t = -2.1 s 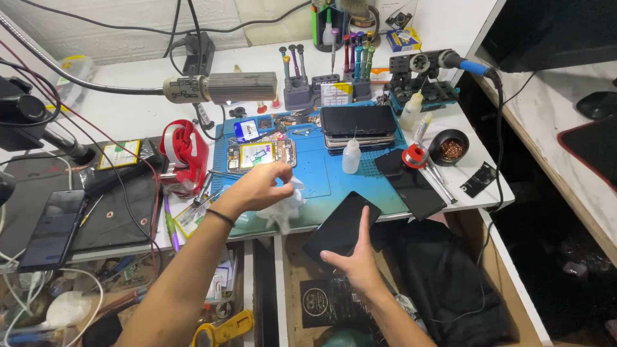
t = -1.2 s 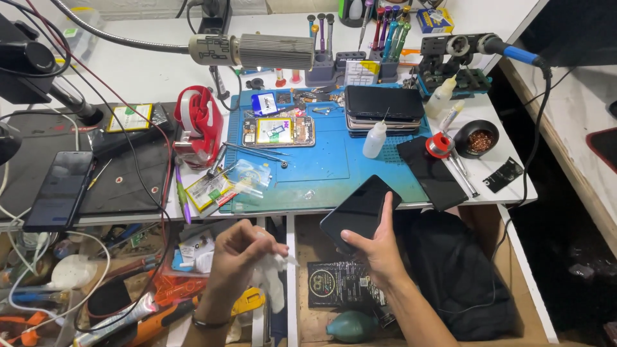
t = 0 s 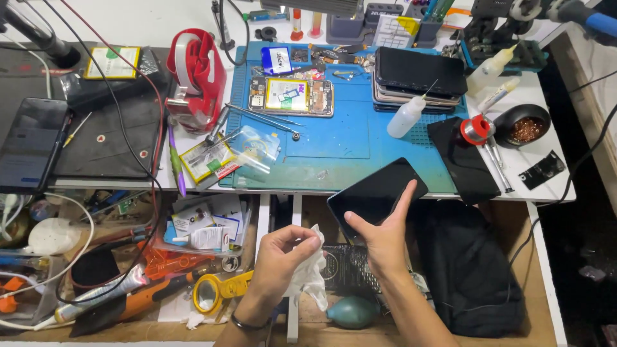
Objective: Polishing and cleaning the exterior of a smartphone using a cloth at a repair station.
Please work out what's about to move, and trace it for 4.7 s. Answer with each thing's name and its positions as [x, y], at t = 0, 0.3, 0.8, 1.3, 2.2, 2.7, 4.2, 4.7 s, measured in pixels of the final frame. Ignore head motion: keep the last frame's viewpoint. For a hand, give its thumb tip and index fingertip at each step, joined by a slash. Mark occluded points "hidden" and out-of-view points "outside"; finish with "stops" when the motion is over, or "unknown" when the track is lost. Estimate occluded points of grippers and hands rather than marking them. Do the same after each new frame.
white cleaning cloth: [309, 272] [300, 274] [296, 274] [303, 274] [341, 270] [336, 247] [339, 248] [344, 324]
left hand: [320, 240]/[320, 242] [308, 241]/[309, 241] [304, 240]/[306, 238] [313, 240]/[313, 236] [354, 239]/[349, 228] [345, 215]/[328, 212] [342, 215]/[332, 218] [366, 291]/[350, 287]

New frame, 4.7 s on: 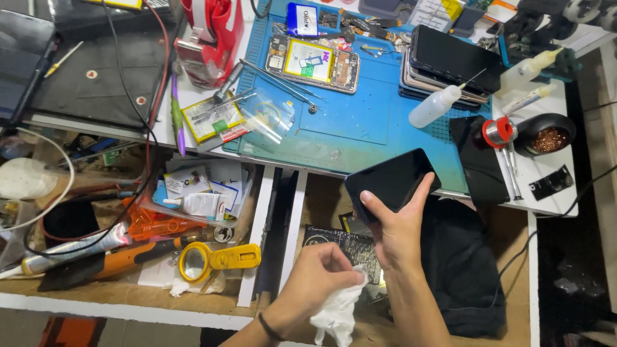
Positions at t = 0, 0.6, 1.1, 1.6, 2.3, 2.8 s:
dark blue smartphone: [392, 184] [403, 184] [406, 187] [403, 190] [404, 191] [407, 181]
white cleaning cloth: [338, 309] [330, 297] [330, 268] [363, 227] [343, 232] [330, 201]
left hand: [365, 280]/[350, 274] [351, 283]/[337, 276] [350, 234]/[348, 229] [381, 200]/[375, 173] [359, 192]/[360, 177] [335, 160]/[333, 154]
right hand: [364, 193]/[431, 173] [386, 191]/[439, 173] [393, 194]/[438, 176] [393, 199]/[437, 178] [389, 200]/[436, 176] [388, 187]/[444, 178]

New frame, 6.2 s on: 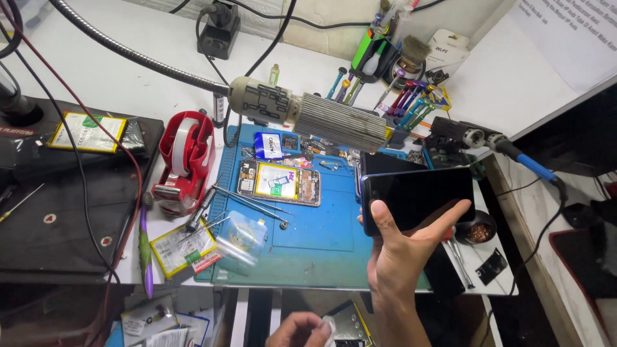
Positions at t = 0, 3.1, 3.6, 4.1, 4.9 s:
dark blue smartphone: [417, 200] [344, 170] [348, 182] [360, 205] [472, 307]
white cleaning cloth: [329, 331] hidden hidden hidden outside
right hand: [376, 202]/[463, 203] [323, 169]/[369, 142] [338, 184]/[379, 180] [348, 214]/[395, 197] [449, 319]/[508, 297]

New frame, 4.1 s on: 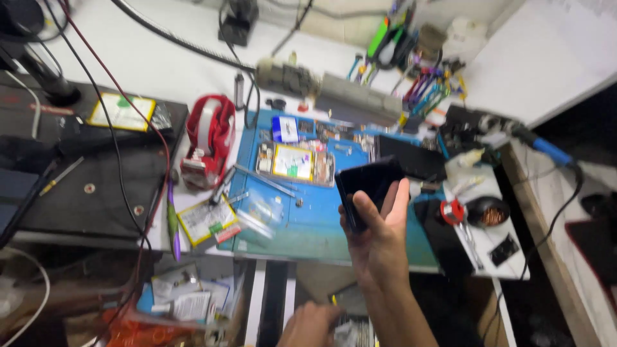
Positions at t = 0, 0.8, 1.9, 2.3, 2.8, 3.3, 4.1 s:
dark blue smartphone: [371, 191] [482, 293] [383, 226] [429, 249] [446, 266] [427, 272] [432, 270]
white cleaning cloth: hidden outside [343, 305] [378, 324] [388, 330] [343, 287] [380, 330]
left hand: [334, 334]/[346, 311] [337, 322]/[346, 329] [352, 261]/[344, 266] [385, 272]/[380, 278] [394, 276]/[387, 285] [326, 239]/[320, 239] [409, 307]/[394, 297]
right hand: [359, 197]/[406, 184] [458, 302]/[520, 285] [353, 230]/[427, 224] [393, 250]/[473, 255] [408, 266]/[491, 273] [401, 282]/[469, 271] [411, 270]/[469, 275]

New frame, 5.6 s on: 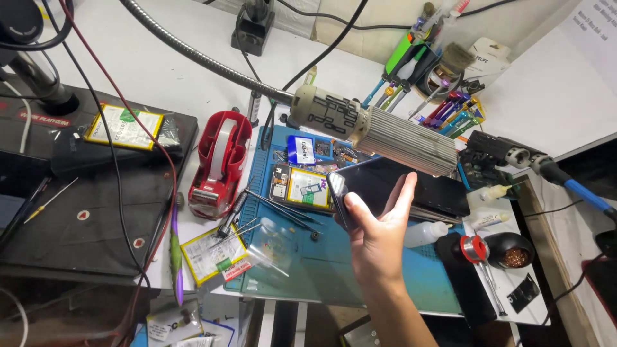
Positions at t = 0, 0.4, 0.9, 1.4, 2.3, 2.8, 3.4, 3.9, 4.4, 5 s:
dark blue smartphone: [372, 190] [376, 183] [380, 186] [372, 230] [468, 346] [449, 328] [453, 329] [448, 328] [441, 329] [441, 331]
white cleaning cloth: hidden hidden hidden [338, 343] outside outside outside outside outside outside
right hand: [352, 197]/[413, 176] [353, 181]/[412, 157] [360, 186]/[413, 163] [352, 247]/[408, 209] outside/[508, 328] [413, 340]/[486, 318] [415, 341]/[487, 320] [416, 343]/[479, 317] [413, 345]/[469, 313] [413, 341]/[470, 315]

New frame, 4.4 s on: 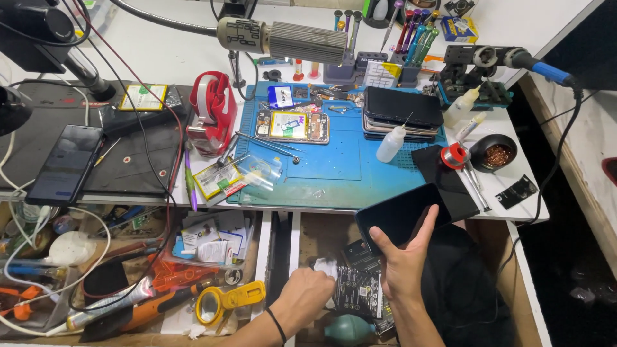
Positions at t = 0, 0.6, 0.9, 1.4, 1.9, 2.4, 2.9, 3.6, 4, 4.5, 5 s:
dark blue smartphone: [403, 218] [406, 221] [407, 213] [384, 182] [395, 185] [397, 189] [400, 193] [384, 194] stops
left hand: [324, 290]/[320, 295] [328, 280]/[314, 290] [332, 248]/[335, 227] [347, 213]/[341, 185] [346, 217]/[347, 211] [338, 217]/[335, 233] [321, 213]/[333, 207] [203, 116]/[205, 130] [201, 117]/[196, 124] [201, 136]/[202, 139] [194, 131]/[193, 134]
right hand: [372, 229]/[435, 205] [376, 228]/[438, 208] [376, 214]/[442, 206] [359, 178]/[420, 181] [368, 179]/[431, 186] [369, 184]/[434, 192] [371, 194]/[433, 193] [348, 198]/[419, 188] stops

